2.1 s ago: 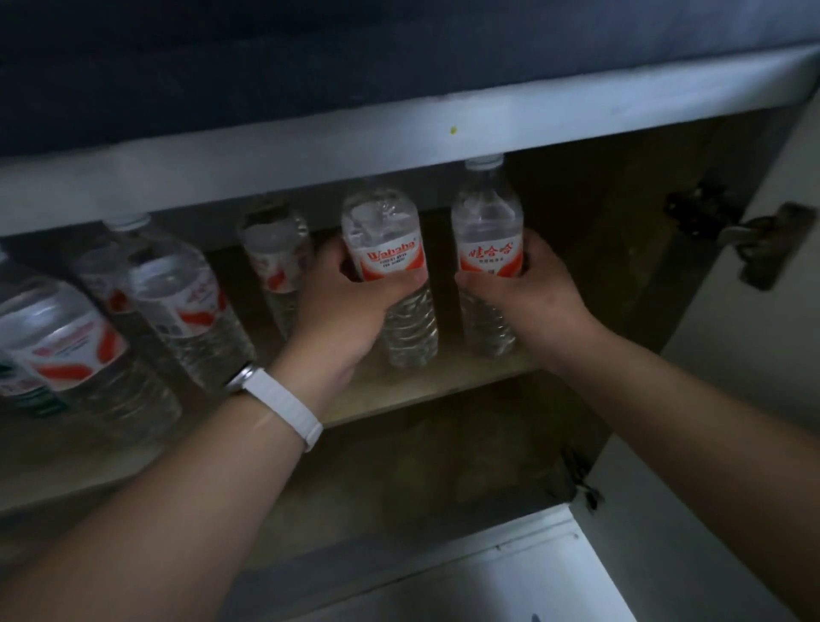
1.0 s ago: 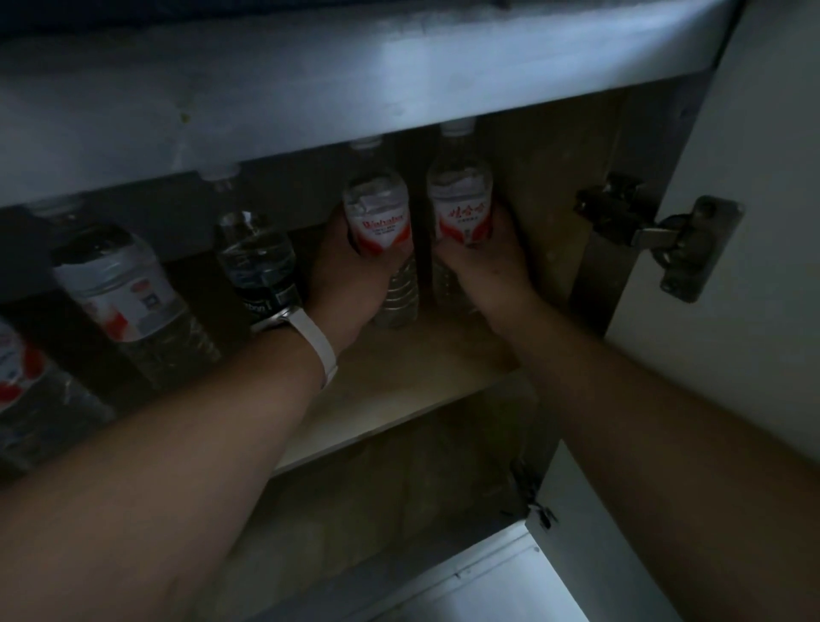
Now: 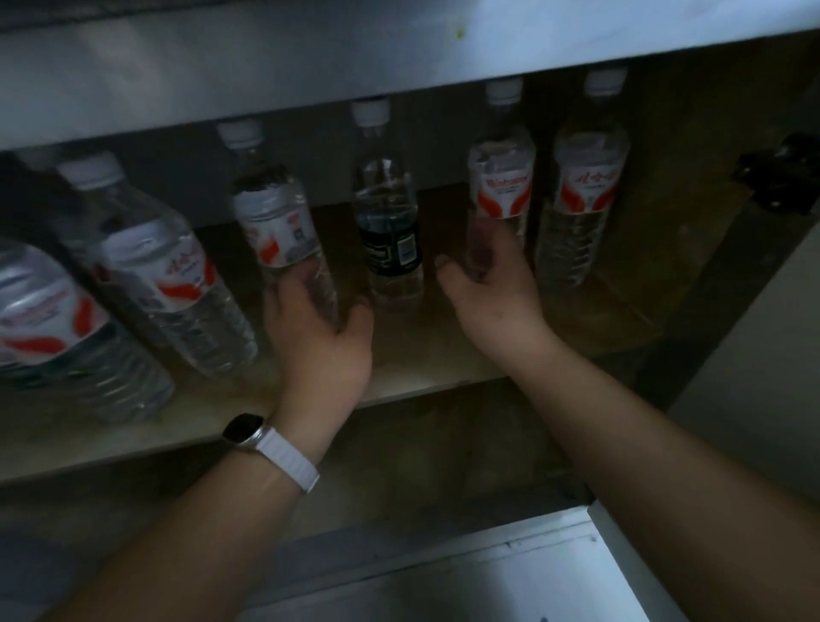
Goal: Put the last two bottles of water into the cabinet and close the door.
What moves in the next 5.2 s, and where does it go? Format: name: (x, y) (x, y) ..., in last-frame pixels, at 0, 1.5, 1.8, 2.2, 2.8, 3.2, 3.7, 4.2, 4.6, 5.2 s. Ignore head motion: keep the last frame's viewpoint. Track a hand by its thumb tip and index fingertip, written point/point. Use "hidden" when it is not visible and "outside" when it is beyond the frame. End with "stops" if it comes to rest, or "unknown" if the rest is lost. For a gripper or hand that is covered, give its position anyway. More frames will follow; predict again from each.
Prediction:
dark-label water bottle: (387, 215) (408, 208) (425, 201) (428, 201) (421, 210) stops
red-label water bottle: (278, 231) (314, 218) (341, 207) (347, 207) (342, 215) stops
red-label water bottle: (172, 274) (172, 274) (172, 274) (172, 274) (172, 274) (172, 274) (185, 273) (262, 248) (278, 242) (274, 224)
red-label water bottle: (58, 331) (58, 331) (58, 331) (58, 331) (58, 331) (58, 331) (51, 303) (145, 274) (177, 255) (190, 240)
left hand: (359, 302)/(314, 261) (358, 267)/(303, 255) (388, 254)/(327, 242) (387, 264)/(336, 242) (319, 344)/(285, 295) (136, 382)/(55, 354) (144, 338)/(20, 311) (199, 307)/(131, 275) (231, 293)/(175, 262) (241, 283)/(194, 259)
right hand: (435, 255)/(467, 214) (386, 271)/(426, 227) (395, 264)/(438, 217) (397, 271)/(430, 224) (372, 292)/(397, 248) (198, 342)/(240, 281) (153, 343)/(199, 297) (241, 307)/(281, 270) (252, 308)/(297, 255) (258, 286)/(292, 256)

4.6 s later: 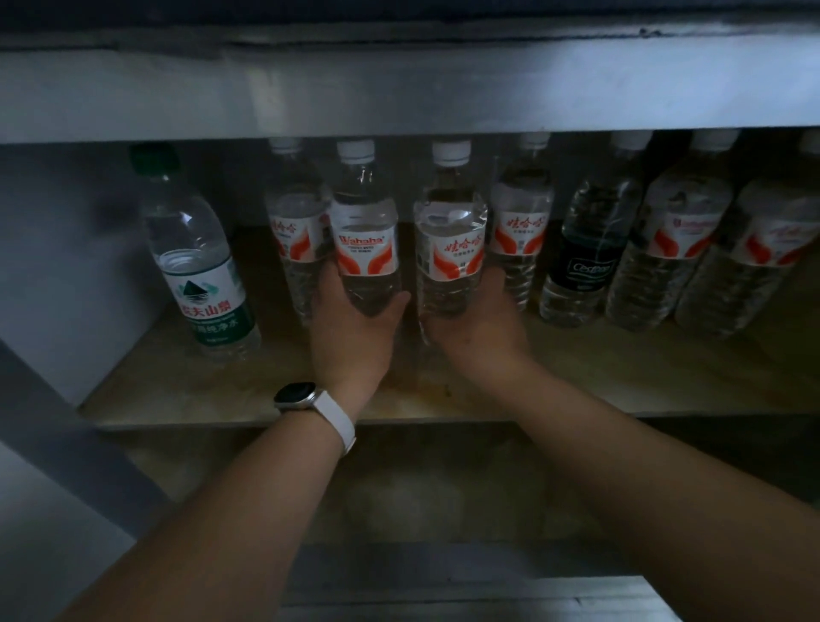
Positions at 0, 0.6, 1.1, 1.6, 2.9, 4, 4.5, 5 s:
red-label water bottle: (450, 247) (440, 231) (437, 229) (434, 233) (434, 233) (434, 233) hidden hidden
red-label water bottle: (299, 235) (299, 235) (299, 235) (299, 235) (285, 231) (278, 237) hidden hidden
green-capped water bottle: (195, 259) (195, 259) (195, 259) (195, 259) (213, 238) (204, 247) hidden hidden
left hand: (402, 288)/(354, 252) (402, 280)/(362, 252) (397, 286)/(358, 259) (249, 325)/(200, 308) (259, 295)/(209, 267) (314, 415)/(294, 373) outside/(340, 450) unknown
right hand: (419, 306)/(462, 262) (416, 286)/(449, 263) (418, 287)/(438, 271) (302, 317)/(326, 265) (273, 293)/(319, 269) (346, 389)/(358, 346) (648, 591)/(594, 476) unknown

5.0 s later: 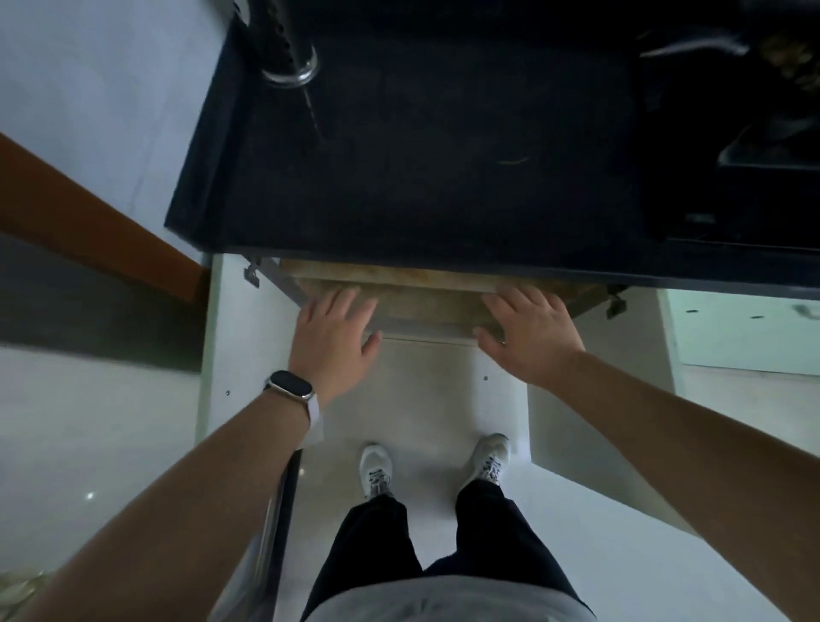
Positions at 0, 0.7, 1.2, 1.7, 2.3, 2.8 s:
pale green right cabinet door: (609, 410) (604, 405) (583, 405) (547, 340) (514, 302) (517, 287)
pale green left cabinet door: (246, 359) (263, 366) (286, 362) (321, 328) (359, 291) (346, 273)
left hand: (372, 333)/(364, 303) (259, 392)/(240, 365) (301, 377)/(284, 359) (370, 386)/(366, 336) (402, 312)/(394, 254) (401, 276)/(405, 231)
right hand: (478, 327)/(487, 296) (614, 394)/(648, 381) (585, 393)/(608, 373) (504, 358)/(521, 321) (494, 306)/(506, 251) (492, 281)/(498, 237)

